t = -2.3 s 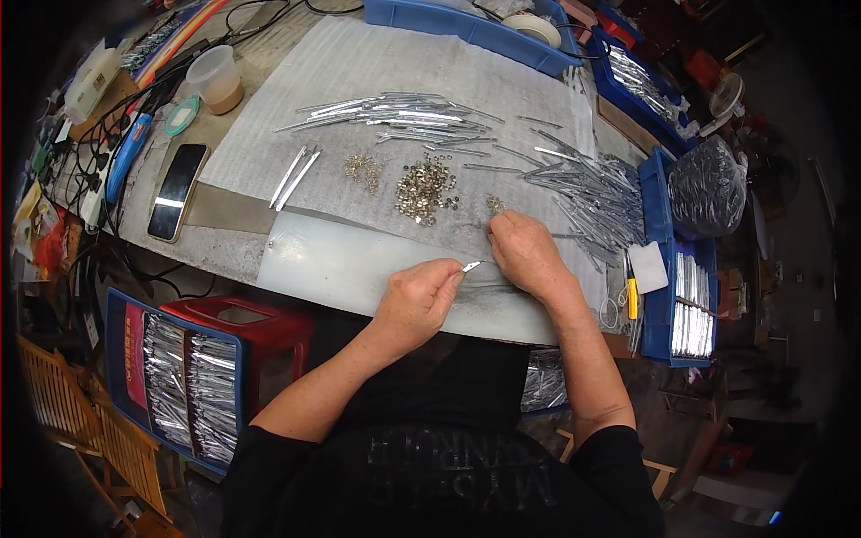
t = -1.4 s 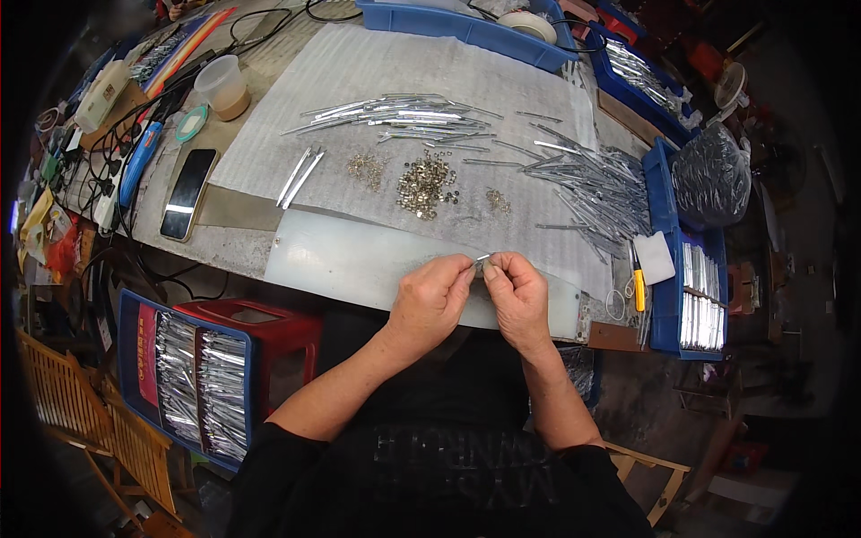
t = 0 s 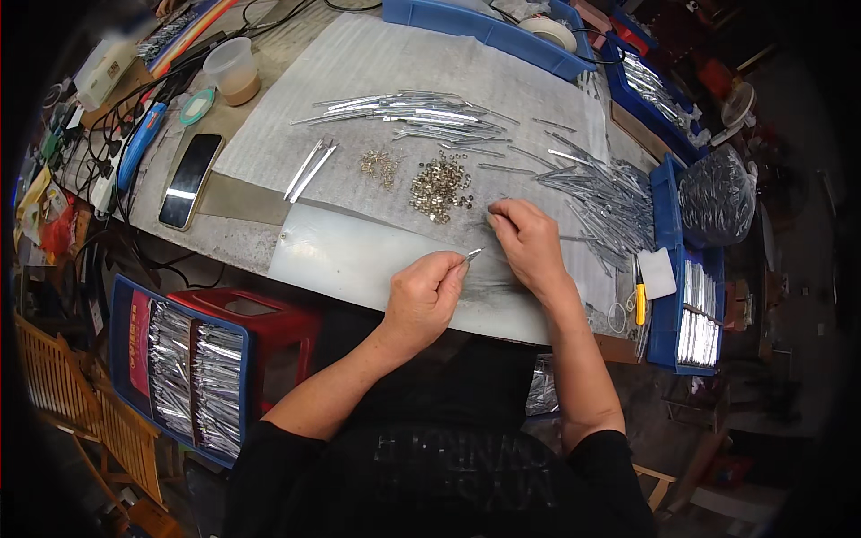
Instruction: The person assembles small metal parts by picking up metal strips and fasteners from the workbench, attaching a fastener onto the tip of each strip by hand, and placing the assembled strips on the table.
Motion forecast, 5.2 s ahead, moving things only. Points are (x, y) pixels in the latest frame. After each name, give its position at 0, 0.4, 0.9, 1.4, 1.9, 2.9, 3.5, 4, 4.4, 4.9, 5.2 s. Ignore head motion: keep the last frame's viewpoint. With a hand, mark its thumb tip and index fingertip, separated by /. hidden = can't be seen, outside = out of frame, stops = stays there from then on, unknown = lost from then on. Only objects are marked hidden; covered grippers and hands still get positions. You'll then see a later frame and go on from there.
thin silver metal strip: (471, 254) (471, 254) (469, 254) (483, 256) (494, 267) (496, 266) (496, 264) (500, 267) (503, 271) (499, 266) (504, 272)
tiny metal fastener: hidden (471, 201) (489, 214) (494, 257) (497, 264) (499, 262) (500, 259) hidden hidden hidden hidden
left hand: (463, 265)/(463, 259) (464, 266)/(462, 260) (462, 264)/(462, 258) (467, 272)/(473, 255) (480, 279)/(488, 263) (481, 278)/(490, 264) (484, 276)/(491, 262) (486, 283)/(496, 268) (488, 284)/(498, 269) (485, 285)/(494, 267) (492, 290)/(500, 272)
right hand: (497, 217)/(497, 211) (476, 206)/(481, 207) (494, 219)/(496, 214) (496, 262)/(490, 259) (502, 270)/(494, 266) (504, 266)/(489, 267) (506, 260)/(488, 272) (517, 255)/(509, 259) (514, 261)/(507, 255) (509, 268)/(508, 266) (504, 276)/(507, 276)

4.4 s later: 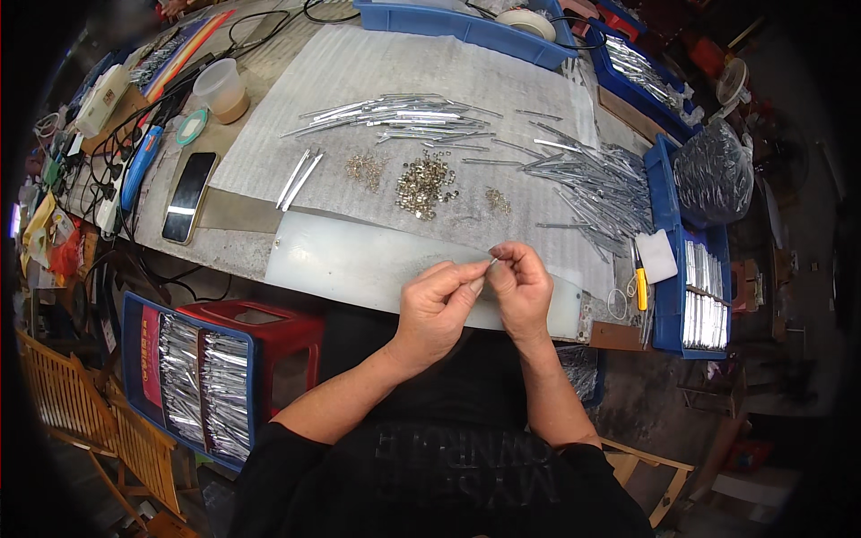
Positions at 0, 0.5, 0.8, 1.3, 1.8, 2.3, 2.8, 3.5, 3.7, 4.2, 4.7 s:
thin silver metal strip: (491, 264) (487, 259) (493, 264) (500, 270) (512, 275) (482, 272) hidden hidden hidden (299, 164) (296, 170)
left hand: (476, 278)/(486, 262) (473, 279)/(481, 260) (481, 283)/(489, 265) (487, 284)/(493, 268) (496, 290)/(506, 274) (462, 286)/(476, 272) (474, 304)/(490, 284) (473, 306)/(484, 293) (509, 298)/(517, 285) (291, 161)/(295, 149) (363, 141)/(362, 132)
right hand: (503, 253)/(496, 247) (498, 260)/(498, 259) (493, 269)/(496, 269) (500, 272)/(504, 275) (512, 278)/(515, 282) (539, 277)/(539, 276) (554, 284)/(553, 282) (555, 286)/(555, 284) stops

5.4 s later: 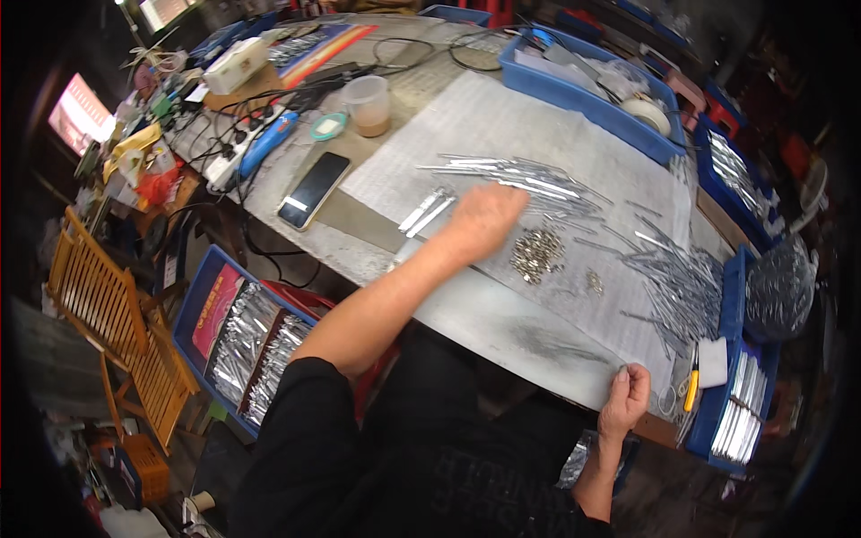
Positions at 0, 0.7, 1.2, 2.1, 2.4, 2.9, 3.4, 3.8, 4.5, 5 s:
thin silver metal strip: hidden (567, 363) (544, 361) (546, 360) (552, 357) (555, 325) (556, 328) (556, 328) (556, 326) (559, 315)
left hand: (509, 213)/(514, 205) (543, 365)/(542, 359) (531, 367)/(538, 344) (534, 364)/(542, 344) (542, 361)/(549, 350) (545, 330)/(546, 322) (545, 332)/(544, 325) (545, 332)/(545, 325) (544, 331)/(544, 325) (552, 324)/(552, 313)
right hand: (623, 371)/(621, 369) (598, 361)/(596, 353) (585, 358)/(579, 352) (569, 357)/(564, 348) (566, 356)/(562, 344) (615, 307)/(616, 301) (611, 312)/(610, 303) (605, 309)/(606, 306) (608, 305)/(607, 306) (604, 314)/(596, 319)

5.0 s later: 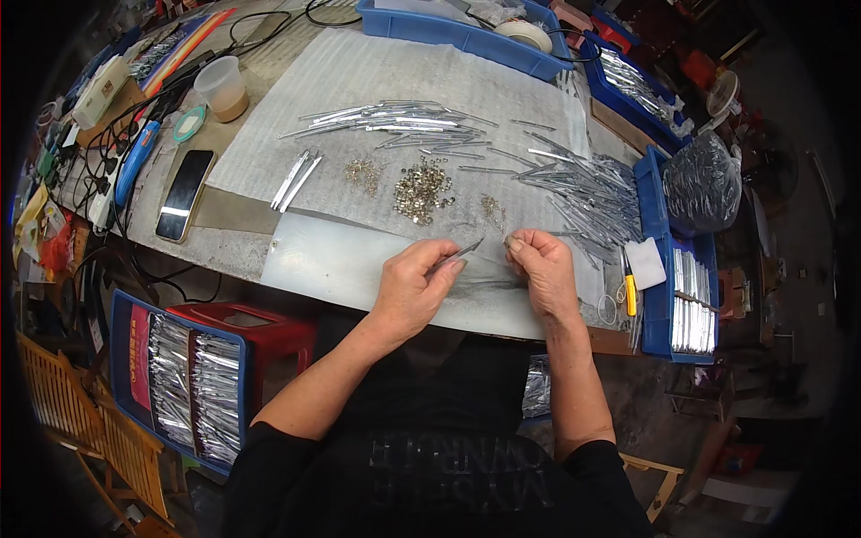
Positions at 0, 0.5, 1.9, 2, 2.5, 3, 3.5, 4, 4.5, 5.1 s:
thin silver metal strip: (463, 252) (490, 251) (493, 260) (493, 260) (492, 263) (484, 261) (480, 259) (478, 260) (444, 251) (449, 253)
tiny metal fastener: (507, 242) (493, 257) (506, 258) (506, 258) (500, 261) (488, 261) (484, 259) hidden hidden hidden
left hand: (458, 263)/(455, 251) (482, 260)/(486, 242) (486, 269)/(491, 269) (487, 270)/(492, 270) (485, 272)/(493, 274) (477, 272)/(484, 269) (472, 273)/(480, 272) (472, 271)/(478, 270) (440, 261)/(446, 261) (441, 263)/(449, 264)
right hand: (513, 239)/(507, 246) (498, 257)/(491, 263) (508, 262)/(511, 261) (508, 262)/(511, 261) (504, 266)/(507, 266) (490, 264)/(489, 264) (487, 263)/(484, 266) (491, 252)/(480, 266) (491, 224)/(489, 221) (463, 196)/(463, 197)

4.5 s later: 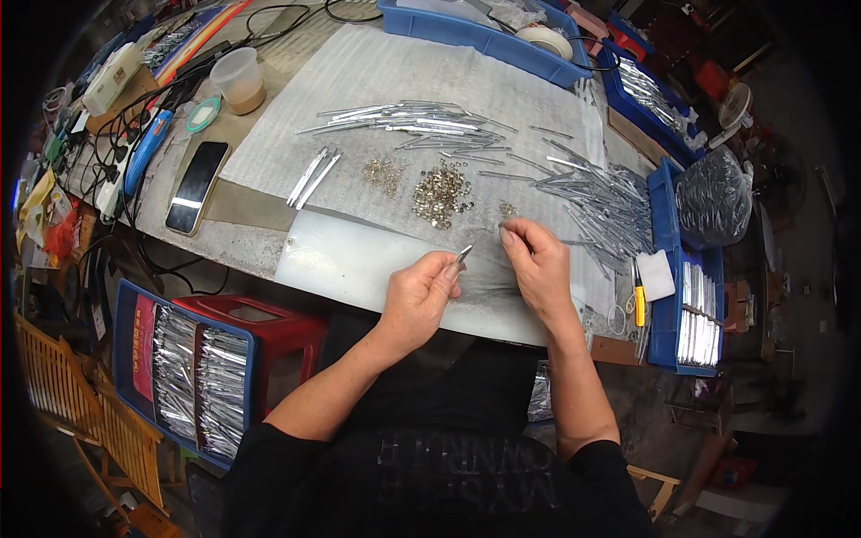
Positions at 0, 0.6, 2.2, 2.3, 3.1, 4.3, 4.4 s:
thin silver metal strip: (461, 256) (467, 258) (496, 272) (495, 272) (501, 265) stops
left hand: (457, 265)/(463, 266) (458, 268)/(466, 269) (481, 287)/(491, 272) (481, 288)/(491, 273) (489, 281)/(496, 266) stops
right hand: (509, 231)/(506, 228) (480, 201)/(480, 201) (504, 275)/(497, 274) (504, 275)/(497, 274) (509, 264)/(496, 269) stops

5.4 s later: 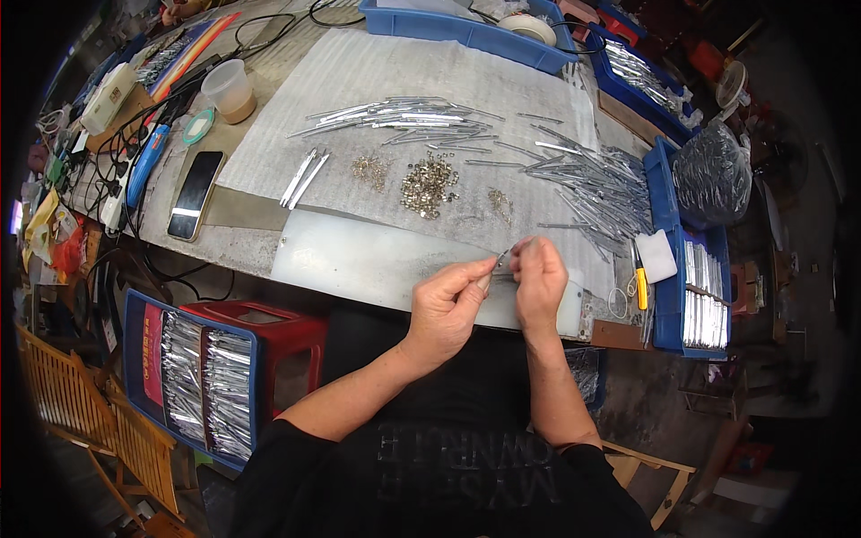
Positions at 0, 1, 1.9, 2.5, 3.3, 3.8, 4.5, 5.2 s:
thin silver metal strip: (499, 260) (497, 259) (511, 273) (508, 274) (466, 284) hidden hidden (293, 159)
left hand: (486, 278)/(494, 260) (485, 279)/(492, 258) (494, 289)/(503, 272) (499, 290)/(503, 271) (433, 302)/(462, 283) (486, 295)/(513, 275) (488, 268)/(505, 249) (310, 154)/(302, 129)
right hand: (521, 241)/(516, 249) (496, 263)/(502, 263) (513, 272)/(511, 279) (509, 271)/(509, 277) (551, 278)/(546, 280) (564, 278)/(557, 280) (570, 280)/(563, 279) (568, 274)/(564, 271)

